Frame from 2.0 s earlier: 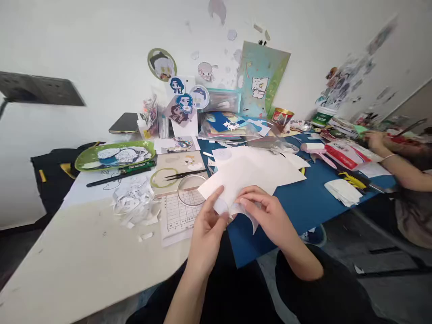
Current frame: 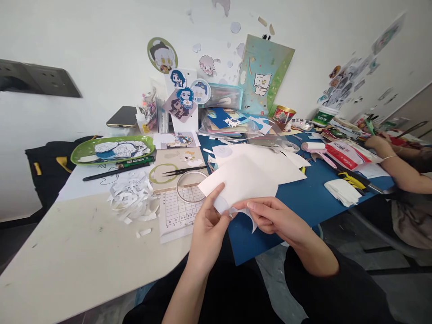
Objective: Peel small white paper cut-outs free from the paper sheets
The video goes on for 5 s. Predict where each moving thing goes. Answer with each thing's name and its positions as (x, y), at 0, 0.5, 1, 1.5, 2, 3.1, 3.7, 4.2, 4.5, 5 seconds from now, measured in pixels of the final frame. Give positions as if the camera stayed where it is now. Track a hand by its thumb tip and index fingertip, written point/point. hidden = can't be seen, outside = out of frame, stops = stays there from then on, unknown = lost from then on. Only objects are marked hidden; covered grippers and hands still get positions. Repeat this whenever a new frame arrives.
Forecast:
large white paper sheet with curved notch: (239, 183) (240, 184) (240, 185) (239, 186) (240, 188) (250, 187) (250, 192) (249, 191) (253, 190) (254, 191)
left hand: (232, 206)/(224, 184) (234, 205)/(225, 183) (233, 205)/(224, 184) (231, 206)/(224, 184) (233, 204)/(222, 185) (239, 208)/(228, 186) (228, 206)/(228, 189) (242, 211)/(230, 188) (243, 212)/(230, 190) (235, 207)/(229, 191)
right hand: (247, 202)/(231, 207) (245, 214)/(231, 207) (242, 224)/(231, 206) (241, 233)/(240, 201) (243, 242)/(234, 253) (261, 217)/(258, 232) (260, 219)/(249, 232) (266, 218)/(255, 237) (254, 216)/(245, 227) (254, 217)/(241, 227)

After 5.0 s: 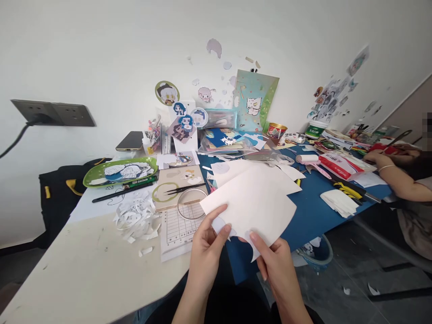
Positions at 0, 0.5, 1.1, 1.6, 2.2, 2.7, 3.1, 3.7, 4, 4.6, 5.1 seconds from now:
large white paper sheet with curved notch: (250, 205) (284, 185) (266, 190) stops
small white paper cut-out: (193, 181) (193, 181) (193, 181) (191, 181) (188, 173) (145, 229) stops
left hand: (231, 222)/(226, 207) (229, 221)/(227, 206) (223, 222)/(226, 219) (214, 222)/(219, 224) (200, 225)/(204, 225) (137, 231)/(141, 231) (140, 232)/(139, 235) (143, 235)/(149, 230) (145, 237)/(151, 231) (146, 237)/(152, 230) (149, 236)/(155, 231)
right hand: (250, 231)/(241, 243) (279, 210)/(271, 217) (268, 202)/(271, 217) (193, 183)/(208, 181) (190, 171)/(197, 174) (148, 229)/(155, 227) (151, 223)/(150, 216) (151, 224)/(137, 233) (151, 224)/(140, 232) (151, 223)/(142, 235) (154, 224)/(146, 233)

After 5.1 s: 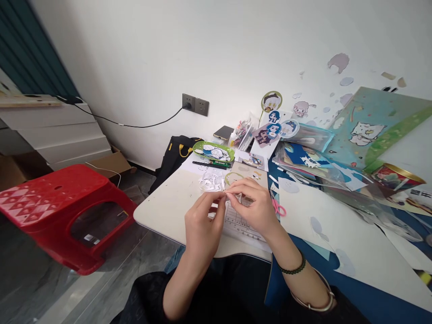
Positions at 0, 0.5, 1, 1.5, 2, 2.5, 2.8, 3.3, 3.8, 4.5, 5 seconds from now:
left hand: (224, 201)/(229, 200) (217, 193)/(215, 194) (215, 195)/(211, 193) (221, 197)/(222, 197) (220, 195)/(221, 196) (222, 198)/(223, 199) (222, 198)/(224, 198) (223, 199)/(225, 200) stops
right hand: (231, 194)/(225, 197) (238, 185)/(232, 185) (232, 188)/(226, 188) (227, 194)/(225, 192) (228, 194)/(223, 192) (227, 194)/(222, 197) (228, 193)/(224, 198) stops

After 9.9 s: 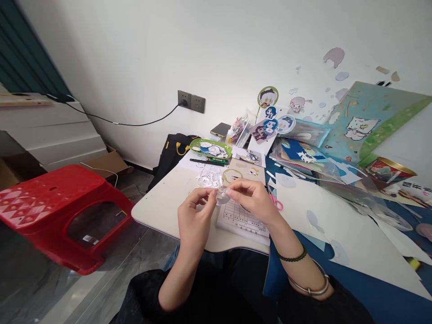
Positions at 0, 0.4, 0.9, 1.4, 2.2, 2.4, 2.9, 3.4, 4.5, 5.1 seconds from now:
small white paper cut-out: (223, 195) (227, 191) (224, 191) (224, 193) (213, 192) (214, 192) (215, 193) (215, 193) (212, 190) (222, 191)
left hand: (216, 192)/(218, 195) (209, 188)/(212, 184) (227, 194)/(226, 190) (223, 191)/(224, 194) (222, 193)/(221, 194) (222, 194)/(222, 197) (220, 196)/(223, 201) (221, 196)/(223, 202) (220, 193)/(219, 192) (220, 194)/(220, 196)
right hand: (226, 192)/(225, 196) (230, 185)/(230, 185) (230, 188)/(231, 186) (227, 191)/(227, 194) (227, 191)/(222, 191) (226, 192)/(221, 193) (226, 192)/(223, 195) (226, 192)/(223, 195) (228, 187)/(225, 188) (229, 188)/(233, 194)

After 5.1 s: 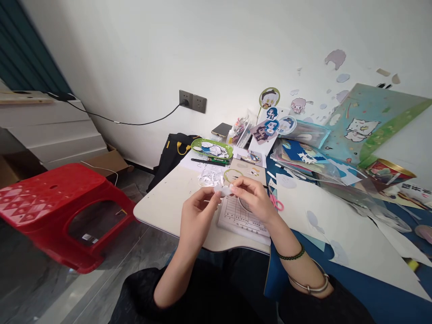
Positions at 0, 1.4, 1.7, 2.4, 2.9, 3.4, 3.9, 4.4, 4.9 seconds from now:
left hand: (222, 193)/(222, 195) (230, 198)/(229, 205) (223, 193)/(222, 198) (222, 197)/(223, 198) (225, 199)/(225, 203) (219, 192)/(217, 192) (228, 197)/(227, 199) stops
right hand: (231, 187)/(234, 194) (232, 186)/(236, 178) (227, 194)/(222, 195) (228, 196)/(220, 198) (238, 188)/(230, 191) (228, 193)/(221, 192) (230, 188)/(229, 194) (229, 193)/(228, 199) (231, 189)/(233, 196)

